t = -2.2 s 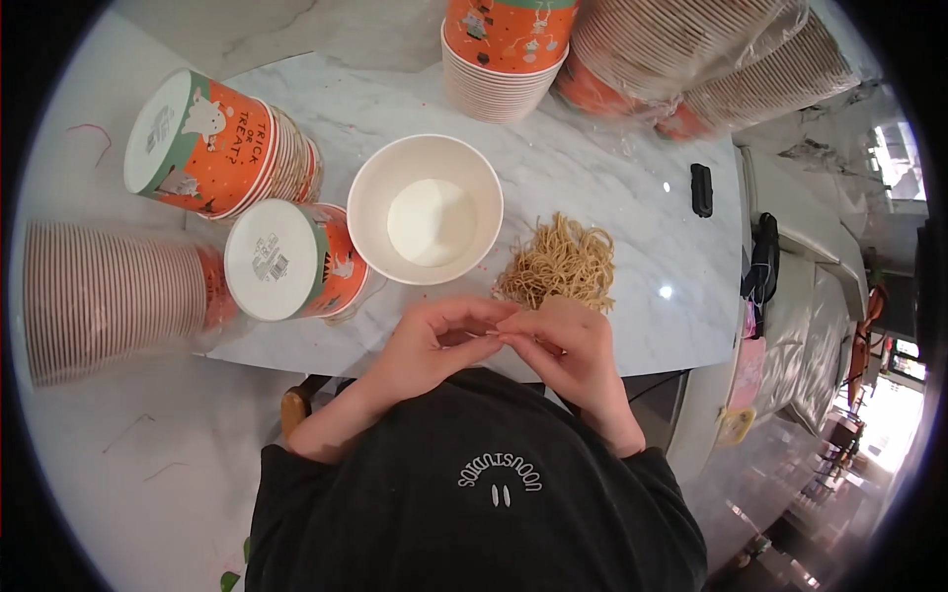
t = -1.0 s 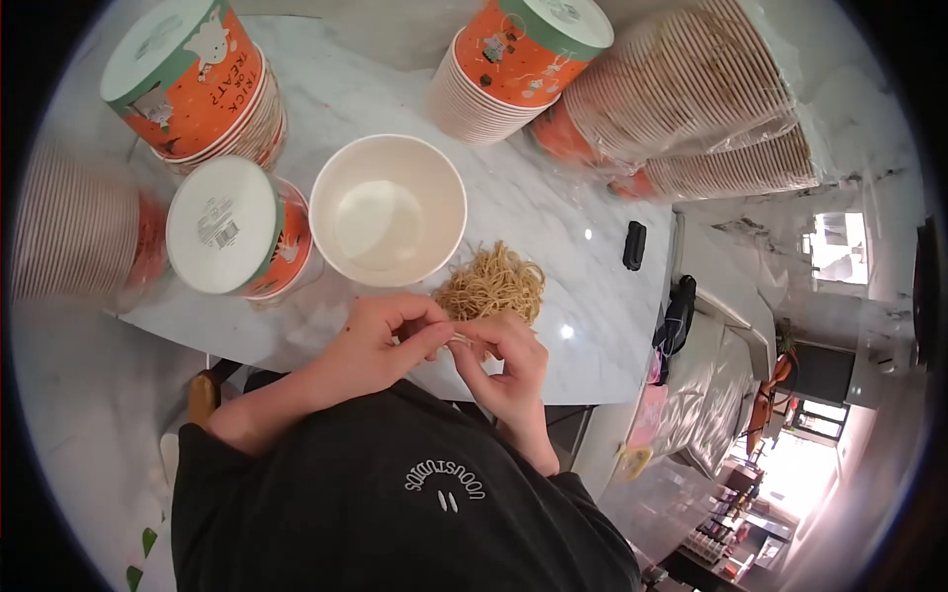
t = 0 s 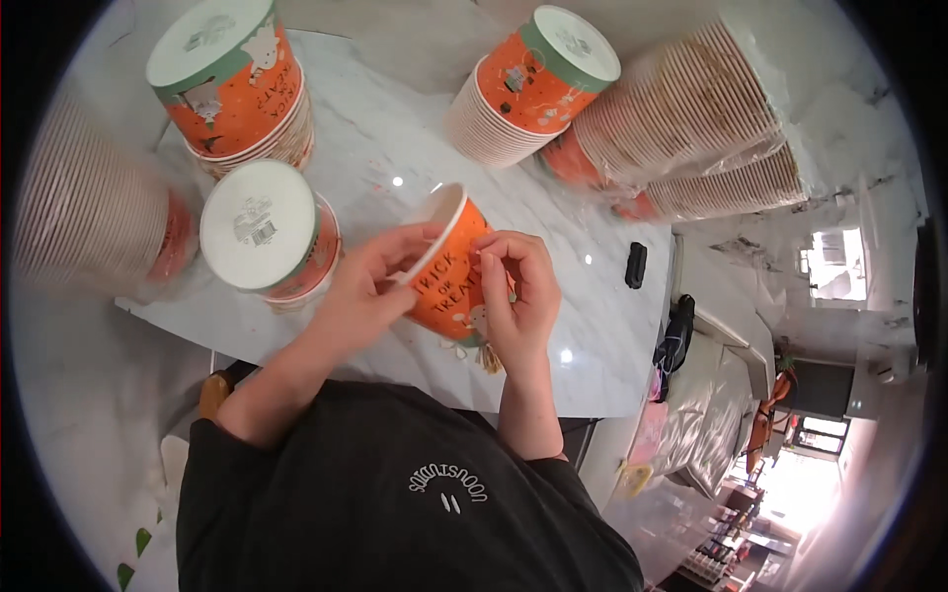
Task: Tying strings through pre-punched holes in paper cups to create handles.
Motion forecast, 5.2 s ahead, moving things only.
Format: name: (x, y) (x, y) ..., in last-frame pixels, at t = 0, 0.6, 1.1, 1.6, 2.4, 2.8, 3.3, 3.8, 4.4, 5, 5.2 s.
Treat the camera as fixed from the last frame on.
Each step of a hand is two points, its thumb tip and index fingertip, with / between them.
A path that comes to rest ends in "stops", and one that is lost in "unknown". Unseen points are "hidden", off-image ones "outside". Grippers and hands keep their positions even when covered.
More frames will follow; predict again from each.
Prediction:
orange Halloween paper cup: (456, 269) (451, 278) (469, 230) (447, 223) (462, 233) (457, 259) (431, 226) (427, 257) (416, 283) (400, 353) (389, 357)
piece of jute string: (477, 255) (471, 274) (471, 297) (472, 274) (462, 272) (484, 257) (459, 273) (449, 274) (459, 287) (446, 303) (445, 297)
left hand: (415, 294)/(442, 226) (427, 295)/(451, 224) (415, 297)/(436, 218) (444, 311)/(444, 221) (441, 311)/(445, 250) (436, 291)/(442, 243) (444, 305)/(454, 238) (430, 278)/(445, 260) (416, 270)/(421, 269) (439, 314)/(440, 291) (431, 315)/(438, 303)
right hand: (487, 258)/(486, 253) (476, 276)/(478, 269) (468, 298)/(473, 290) (474, 283)/(480, 275) (468, 279)/(474, 270) (492, 261)/(497, 253) (474, 266)/(474, 249) (461, 282)/(466, 264) (458, 298)/(471, 258) (457, 305)/(459, 299) (457, 293)/(459, 288)

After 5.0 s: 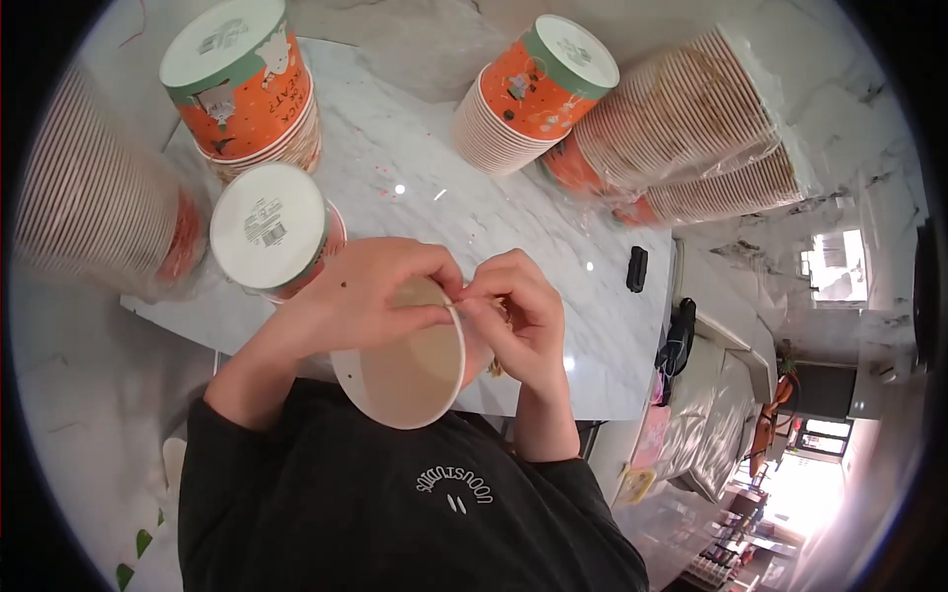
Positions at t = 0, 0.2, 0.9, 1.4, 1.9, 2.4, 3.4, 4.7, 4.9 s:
orange Halloween paper cup: (407, 352) (396, 357) (392, 353) (404, 359) (412, 365) (421, 359) (417, 353) (406, 394) (413, 402)
piece of jute string: (453, 302) (452, 297) (427, 261) (410, 274) (416, 286) (422, 276) (432, 276) (399, 332) (384, 341)
left hand: (447, 313)/(448, 291) (439, 315)/(446, 304) (425, 281)/(425, 285) (408, 288)/(426, 300) (402, 285)/(422, 285) (421, 282)/(418, 248) (417, 279)/(424, 272) (390, 324)/(389, 329) (374, 335)/(379, 342)
right hand: (464, 304)/(467, 298) (464, 293)/(466, 288) (453, 274)/(435, 247) (426, 279)/(404, 260) (430, 273)/(425, 264) (435, 287)/(431, 273) (436, 281)/(440, 273) (403, 348)/(408, 334) (391, 359)/(395, 348)

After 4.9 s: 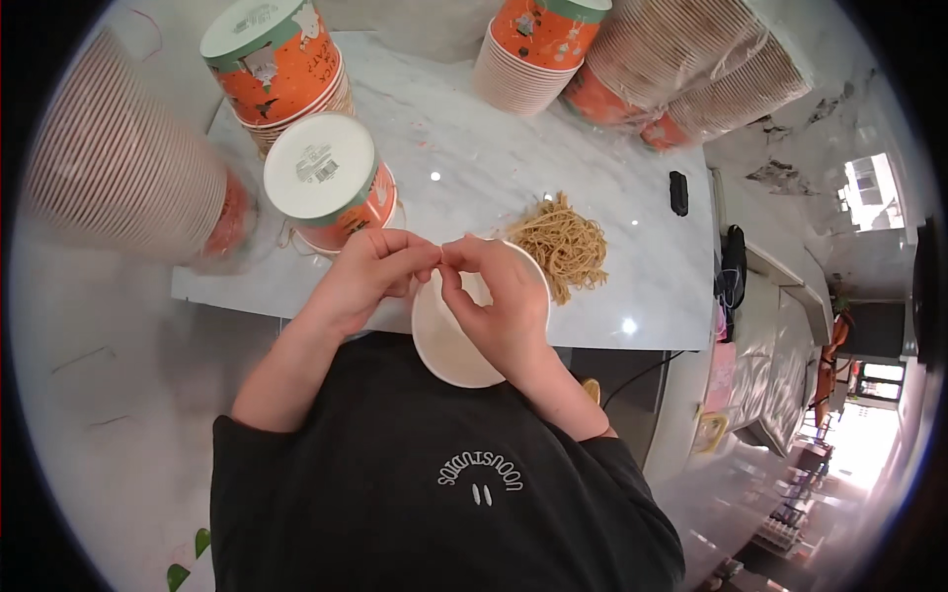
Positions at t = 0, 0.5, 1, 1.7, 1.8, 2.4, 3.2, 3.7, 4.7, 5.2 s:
orange Halloween paper cup: (477, 314) (476, 335) (479, 323) (500, 303) (504, 299) (518, 287) (508, 279) (518, 277) stops
piece of jute string: (441, 255) (425, 271) (415, 270) (438, 263) (444, 261) (451, 235) (460, 210) (474, 215) (483, 222) (473, 230)
left hand: (431, 253)/(437, 263) (410, 269)/(417, 276) (397, 258)/(415, 270) (434, 252)/(442, 255) (438, 248)/(446, 252) (443, 225)/(449, 230) (450, 221)/(452, 205) (465, 224)/(463, 214) (469, 226)/(474, 223) (467, 223)/(473, 222)
right hand: (450, 270)/(453, 251) (433, 283)/(444, 260) (435, 275)/(436, 269) (457, 270)/(456, 263) (460, 267)/(459, 259) (459, 247)/(469, 233) (465, 234)/(474, 227) (488, 227)/(492, 209) (499, 227)/(494, 215) (487, 237)/(489, 221)

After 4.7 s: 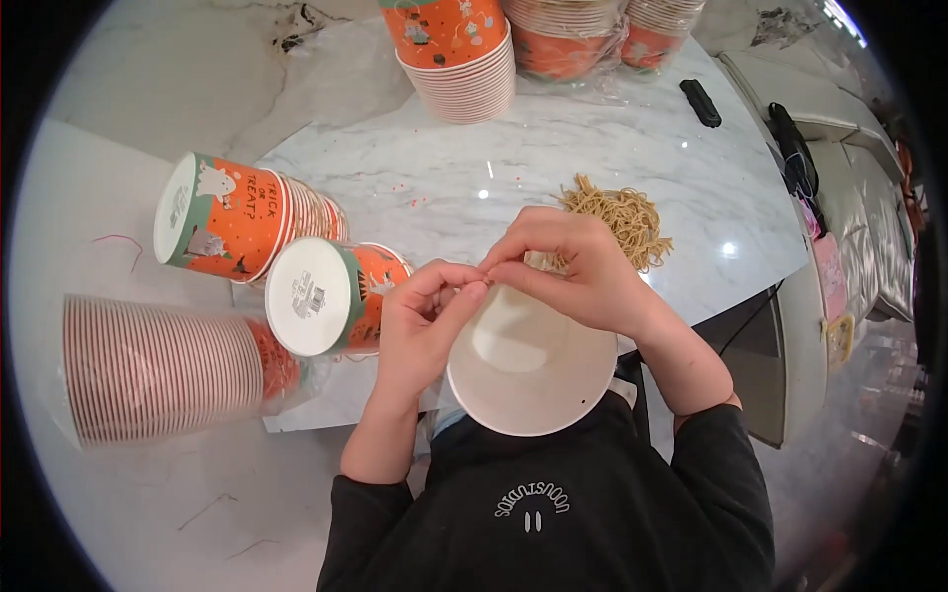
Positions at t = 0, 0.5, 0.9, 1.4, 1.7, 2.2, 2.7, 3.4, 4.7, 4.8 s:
orange Halloween paper cup: (532, 352) (531, 359) (526, 353) (532, 351) (531, 348) (527, 336) (504, 284) (504, 284) (470, 281) (478, 298)
piece of jute string: (487, 277) (480, 292) (488, 276) (488, 271) (498, 274) (510, 242) (460, 248) (472, 261) (503, 203) (521, 244)
left hand: (477, 285)/(482, 278) (472, 284)/(480, 277) (472, 279)/(478, 274) (481, 284)/(476, 273) (484, 290)/(481, 278) (463, 280)/(460, 270) (529, 359)/(544, 339) (472, 315)/(483, 320) (452, 310)/(453, 280) (456, 311)/(455, 278)
right hand: (503, 277)/(492, 266) (494, 296)/(487, 277) (510, 279)/(507, 266) (515, 274)/(511, 257) (523, 274)/(523, 261) (566, 207)/(563, 205) (584, 267)/(491, 268) (488, 335)/(469, 297) (585, 199)/(588, 190) (550, 237)/(550, 225)

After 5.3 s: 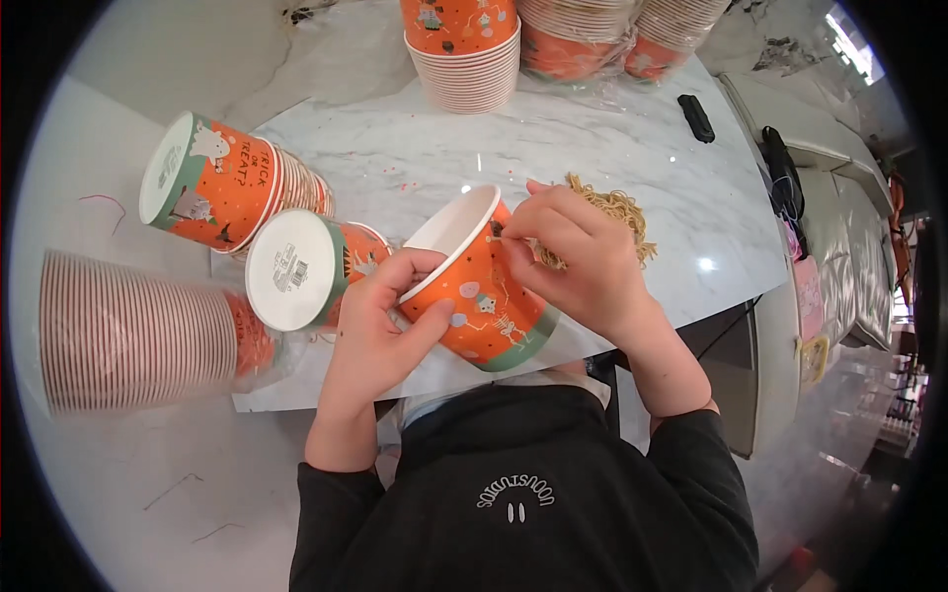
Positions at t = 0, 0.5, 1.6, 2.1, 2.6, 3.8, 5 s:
orange Halloween paper cup: (480, 281) (475, 286) (480, 303) (498, 292) (501, 339) (532, 356) (555, 369)
piece of jute string: (496, 238) (491, 240) (469, 250) (502, 251) (474, 289) (503, 346) (496, 352)
left hand: (447, 304)/(447, 273) (450, 312)/(460, 281) (462, 255)/(485, 244) (449, 265)/(453, 263) (460, 290)/(465, 281) (478, 284)/(478, 257) (464, 300)/(472, 301)
right hand: (517, 246)/(521, 236) (510, 259)/(502, 248) (500, 270)/(484, 251) (549, 255)/(540, 233) (480, 307)/(473, 264) (501, 286)/(480, 272) (513, 320)/(493, 315)

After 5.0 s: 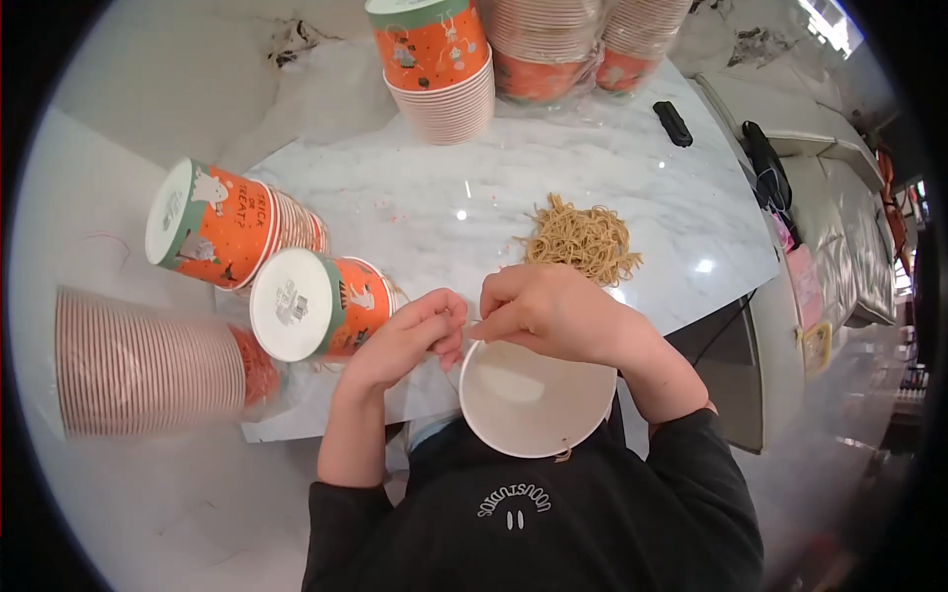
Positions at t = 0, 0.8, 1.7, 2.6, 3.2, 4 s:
orange Halloween paper cup: (538, 380) (481, 388) (473, 375) (475, 383) (475, 383) (470, 391)
piece of jute string: (489, 370) (435, 389) (432, 390) (427, 380) stops
left hand: (456, 324)/(464, 323) (445, 323)/(438, 289) (452, 300)/(447, 293) (450, 304)/(452, 297) (440, 295)/(442, 293) (448, 303)/(454, 311)
right hand: (502, 338)/(483, 336) (466, 302)/(475, 278) (465, 284)/(461, 279) (468, 306)/(466, 294) (459, 315)/(466, 298) (470, 321)/(474, 312)

